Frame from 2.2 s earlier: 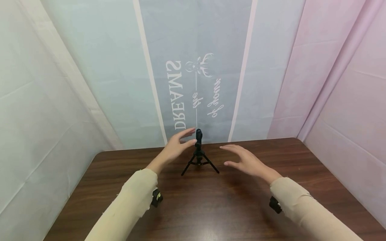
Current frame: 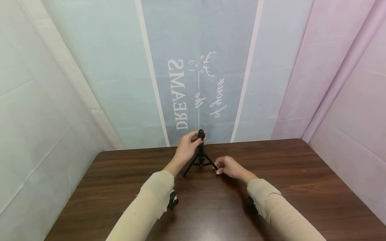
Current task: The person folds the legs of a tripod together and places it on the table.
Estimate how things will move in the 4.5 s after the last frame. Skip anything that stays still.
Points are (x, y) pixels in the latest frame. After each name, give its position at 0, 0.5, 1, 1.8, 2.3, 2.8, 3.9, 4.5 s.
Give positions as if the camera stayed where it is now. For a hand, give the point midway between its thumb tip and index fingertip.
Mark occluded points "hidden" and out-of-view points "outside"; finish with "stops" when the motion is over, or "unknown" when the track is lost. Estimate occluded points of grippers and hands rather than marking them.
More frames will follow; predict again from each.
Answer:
right hand: (218, 172) (218, 173) (216, 172) (215, 171) (214, 170) (213, 169) (210, 165) (208, 164)

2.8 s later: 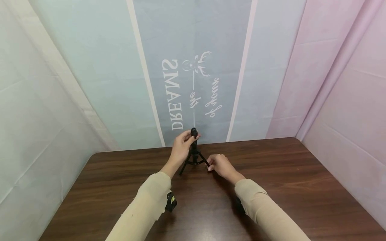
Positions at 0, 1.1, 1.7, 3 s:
left hand: (200, 134) (199, 132) (199, 132) (192, 130)
right hand: (209, 169) (206, 165) (204, 164) (203, 162)

